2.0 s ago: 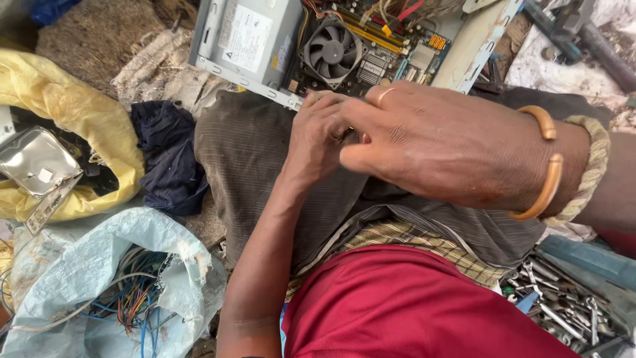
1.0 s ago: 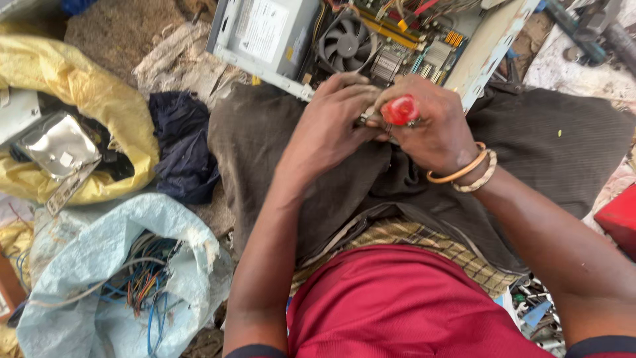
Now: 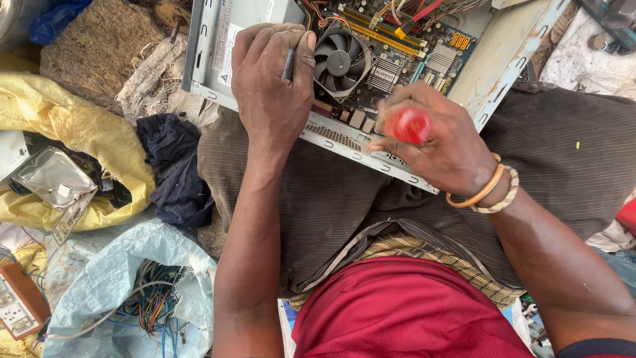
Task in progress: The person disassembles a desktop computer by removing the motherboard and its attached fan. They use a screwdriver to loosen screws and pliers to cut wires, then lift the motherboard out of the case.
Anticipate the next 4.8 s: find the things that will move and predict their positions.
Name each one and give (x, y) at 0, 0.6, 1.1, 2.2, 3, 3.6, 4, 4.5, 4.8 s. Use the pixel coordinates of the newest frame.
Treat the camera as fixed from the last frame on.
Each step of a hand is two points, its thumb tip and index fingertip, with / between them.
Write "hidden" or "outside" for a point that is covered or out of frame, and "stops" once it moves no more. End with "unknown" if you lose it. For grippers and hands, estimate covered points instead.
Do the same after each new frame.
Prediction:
red-handled screwdriver: (407, 124) (420, 112) (464, 101) (553, 75) (585, 83) (565, 54) (557, 42) (555, 49) (542, 51)
bundle of white and red cables: (409, 12) (409, 12) (409, 12) (409, 12) outside outside outside outside outside
left hand: (315, 38)/(308, 36) (306, 40)/(300, 38) (309, 39)/(302, 39) (331, 39)/(325, 28) unknown
right hand: (380, 145)/(381, 127) (390, 142)/(392, 122) (421, 111)/(437, 82) (517, 73)/(564, 60) (543, 78)/(609, 63) (529, 53)/(571, 35) (526, 47)/(595, 20) (522, 48)/(582, 27) (510, 48)/(565, 30)

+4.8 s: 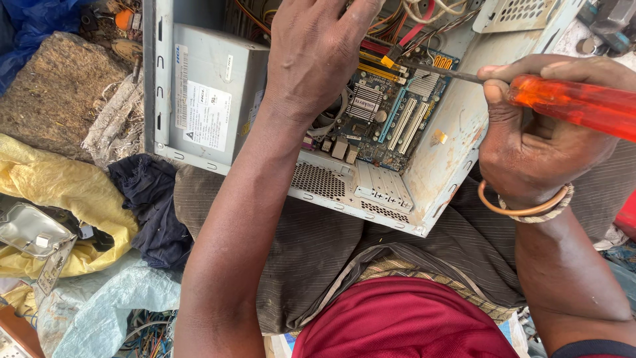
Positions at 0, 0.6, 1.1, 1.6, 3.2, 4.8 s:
red-handled screwdriver: (527, 92) (522, 86) (520, 83) (521, 76) (518, 3) (492, 34)
bundle of white and red cables: (425, 14) (425, 15) (427, 10) (426, 12) (414, 2) (385, 18)
left hand: (345, 9)/outside (347, 8)/outside (348, 5)/outside (350, 5)/outside (383, 3)/outside outside
right hand: (492, 84)/(550, 73) (493, 84)/(548, 70) (495, 82)/(542, 66) (488, 72)/(527, 54) (526, 43)/(528, 17) (437, 56)/(452, 17)

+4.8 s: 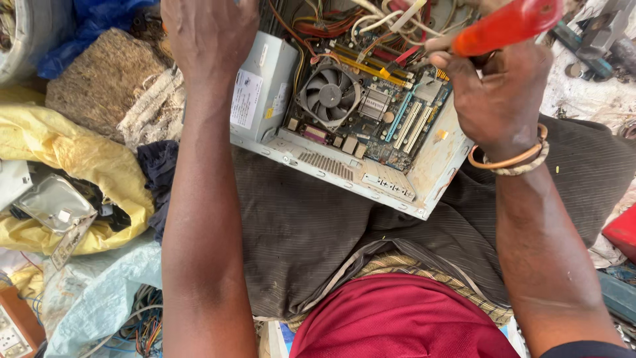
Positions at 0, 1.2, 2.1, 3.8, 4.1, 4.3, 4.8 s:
red-handled screwdriver: (487, 33) (466, 71) (585, 65) (555, 137) (476, 61) outside outside
open desktop computer case: (363, 85) (366, 84) (352, 79) hidden hidden (387, 76) (397, 70)
bundle of white and red cables: (397, 22) (397, 22) (451, 67) (447, 87) stops
left hand: outside (341, 56)/outside (444, 113)/(440, 86) unknown
right hand: (442, 51)/(455, 18) (433, 65)/(449, 31) (590, 78)/(611, 61) (620, 191)/(593, 187) (622, 110)/(546, 109) outside outside

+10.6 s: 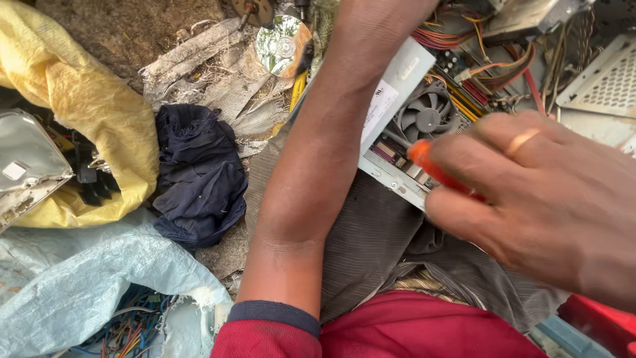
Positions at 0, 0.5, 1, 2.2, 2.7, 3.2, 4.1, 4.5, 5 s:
red-handled screwdriver: (429, 162) (381, 144) (404, 182) (414, 175) (549, 221) outside (573, 117) (571, 111) (587, 123)
open desktop computer case: hidden hidden (486, 100) hidden hidden (452, 104) (445, 110) (438, 106) (434, 112)
right hand: (456, 208)/(446, 177) (436, 205)/(400, 159) (389, 167)/(392, 126) (388, 161)/(387, 131) (474, 191)/(498, 163) (626, 158)/outside (568, 134)/(592, 116) (566, 131)/(585, 121) (578, 139)/(603, 117)

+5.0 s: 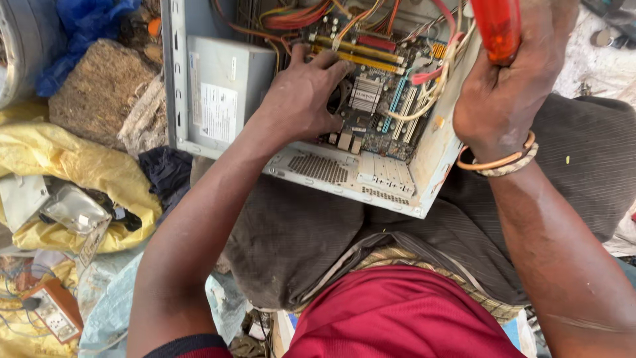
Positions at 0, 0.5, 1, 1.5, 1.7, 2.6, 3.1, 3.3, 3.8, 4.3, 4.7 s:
red-handled screwdriver: (495, 25) (510, 29) (515, 36) (540, 240) (513, 247) (455, 261) (460, 225) (457, 227) (456, 224) (459, 230) (463, 225)
open desktop computer case: (333, 80) (331, 87) (334, 91) (349, 90) (350, 87) (349, 96) stops
left hand: (330, 129)/(343, 64) (333, 128)/(344, 66) (337, 120)/(347, 66) (350, 108)/(357, 53) (351, 107)/(360, 53) (354, 93)/(357, 50) (351, 84)/(358, 51) (349, 83)/(354, 53) (351, 79)/(359, 49) (348, 91)/(336, 52) (343, 93)/(338, 55)
right hand: (503, 45)/(500, 12) (507, 48)/(502, 25) (507, 44)/(515, 33) (547, 260)/(558, 249) (516, 264)/(517, 250) (440, 265)/(465, 261) (471, 272)/(501, 246) (465, 278)/(486, 248) (457, 280)/(449, 265) (420, 234)/(429, 211) (427, 212)/(438, 192)

